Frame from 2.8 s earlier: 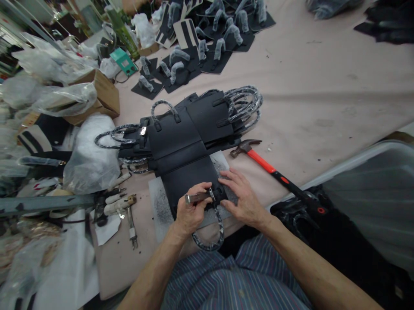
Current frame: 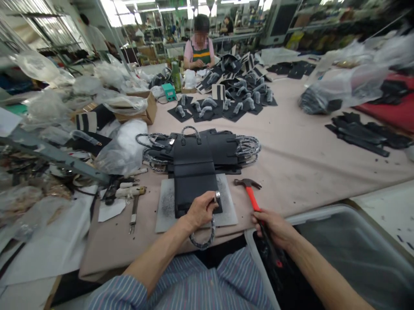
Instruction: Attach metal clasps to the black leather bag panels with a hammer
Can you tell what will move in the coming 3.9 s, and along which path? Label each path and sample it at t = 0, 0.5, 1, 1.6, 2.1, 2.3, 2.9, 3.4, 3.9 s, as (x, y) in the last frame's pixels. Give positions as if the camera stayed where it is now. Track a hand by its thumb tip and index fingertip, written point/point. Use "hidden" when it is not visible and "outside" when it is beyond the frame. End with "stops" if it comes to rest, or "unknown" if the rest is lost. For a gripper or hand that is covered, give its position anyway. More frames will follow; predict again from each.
red and black claw hammer: (258, 214) (316, 226) (278, 229) (265, 204) stops
short wide two-prong metal punch: (216, 199) (217, 198) (217, 199) (219, 197) (224, 215) (180, 176) (160, 203) (166, 207) (168, 210)
left hand: (215, 204)/(220, 202) (214, 204)/(217, 204) (215, 205)/(216, 206) (216, 206)/(217, 205) (220, 210)/(223, 212) (191, 181)/(192, 180) (173, 205)/(171, 202) (177, 209)/(177, 206) (179, 210)/(179, 207)
right hand: (253, 213)/(254, 217) (291, 210)/(290, 214) (278, 228)/(283, 237) (254, 198)/(255, 190) (219, 210)/(215, 197) (217, 209)/(214, 195) stops

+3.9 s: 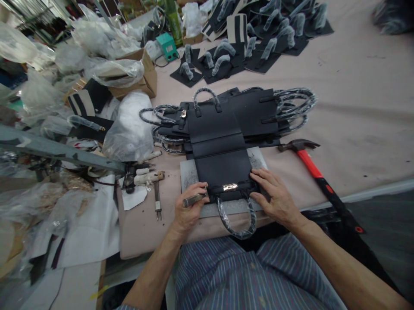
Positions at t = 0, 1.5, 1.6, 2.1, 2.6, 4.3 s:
red and black claw hammer: (320, 179) (320, 179) (320, 179) (323, 189) (325, 198) hidden
short wide two-prong metal punch: (195, 199) (197, 193) (197, 193) (205, 191) stops
right hand: (253, 191)/(249, 175) (254, 191)/(251, 174) (254, 191)/(251, 174) (299, 180)/(301, 167) (313, 188)/(315, 196) unknown

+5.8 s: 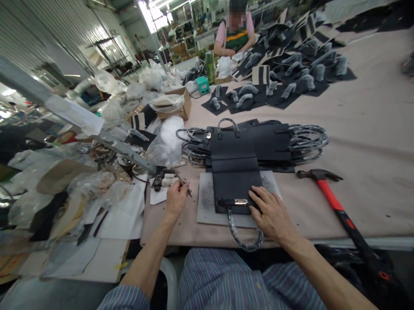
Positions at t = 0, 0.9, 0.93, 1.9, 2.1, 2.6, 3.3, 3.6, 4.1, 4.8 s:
short wide two-prong metal punch: (182, 184) (188, 192) stops
long narrow two-prong metal punch: (177, 201) (177, 201) (177, 201) (177, 201) (177, 201) (177, 201) (175, 201) (180, 194) (220, 189) (223, 194)
left hand: (190, 183)/(189, 186) (229, 204)/(229, 204) (229, 204)/(230, 205) unknown
right hand: (254, 206)/(249, 193) (255, 205)/(253, 205) (256, 205)/(254, 206) (264, 210)/(263, 216) (268, 213)/(256, 213) (265, 212)/(257, 194) stops

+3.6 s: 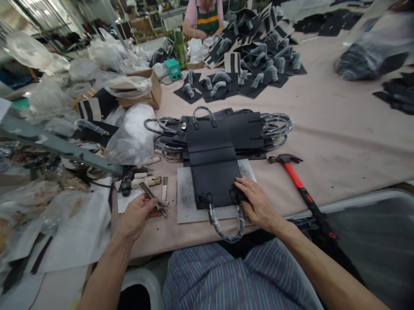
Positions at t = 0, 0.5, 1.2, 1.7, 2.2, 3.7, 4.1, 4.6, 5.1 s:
red and black claw hammer: (302, 189) (302, 189) (302, 189) (302, 189) (302, 189) (339, 239) (297, 228) (307, 197) (306, 195)
long narrow two-prong metal punch: (153, 198) (200, 184) (204, 187) (208, 189) (217, 191) (217, 191) (218, 194) (217, 192) (221, 192)
left hand: (161, 200)/(157, 200) (210, 189)/(204, 185) (212, 193)/(208, 189) (213, 194)/(212, 191) (218, 195)/(220, 192) (218, 198)/(221, 194) (218, 198)/(222, 194) (219, 198)/(221, 192) (220, 195)/(222, 192)
right hand: (244, 201)/(234, 184) (244, 201)/(234, 186) (245, 202)/(235, 186) (245, 202)/(235, 186) (247, 201)/(236, 186) (305, 225)/(304, 229) (293, 227)/(304, 239) (299, 192)/(300, 195) (246, 196)/(236, 185)

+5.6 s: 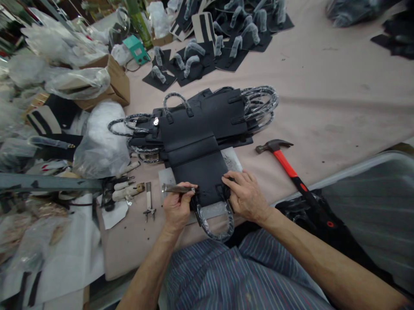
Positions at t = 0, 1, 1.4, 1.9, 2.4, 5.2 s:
red and black claw hammer: (296, 178) (296, 178) (296, 178) (296, 181) (306, 186) (294, 177)
long narrow two-prong metal punch: (179, 189) (193, 195) (198, 194) (204, 189) (207, 187) hidden
left hand: (194, 190)/(192, 187) (203, 195)/(202, 191) (206, 194)/(208, 190) stops
right hand: (233, 191)/(221, 181) (233, 191)/(221, 180) (233, 192)/(221, 181) (286, 180)/(290, 171) (299, 181)/(290, 187) (226, 194)/(220, 184)

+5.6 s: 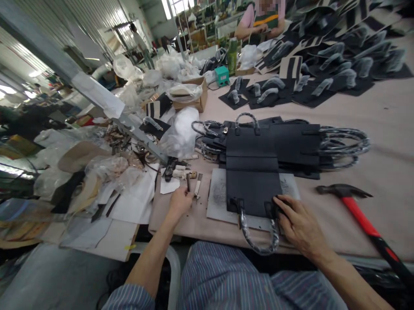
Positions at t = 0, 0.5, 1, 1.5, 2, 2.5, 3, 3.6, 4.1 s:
long narrow two-prong metal punch: (188, 185) (178, 192) (176, 197) stops
thin dark metal punch rod: hidden hidden hidden (208, 182) (216, 171) (251, 192) (250, 192) (253, 196) (255, 198)
left hand: (191, 193)/(190, 197) (180, 197)/(178, 198) (205, 186)/(203, 189) (206, 188)/(205, 189) (224, 177)/(219, 175) (256, 197)/(252, 193) (255, 197)/(250, 192) (256, 200)/(258, 198) (257, 201)/(259, 203)
right hand: (281, 213)/(273, 199) (282, 212)/(274, 198) (282, 211)/(275, 198) (283, 211)/(275, 198) (284, 211)/(276, 197) (284, 211)/(276, 197) (284, 211)/(276, 197) (285, 211)/(277, 198) (335, 219)/(334, 205)

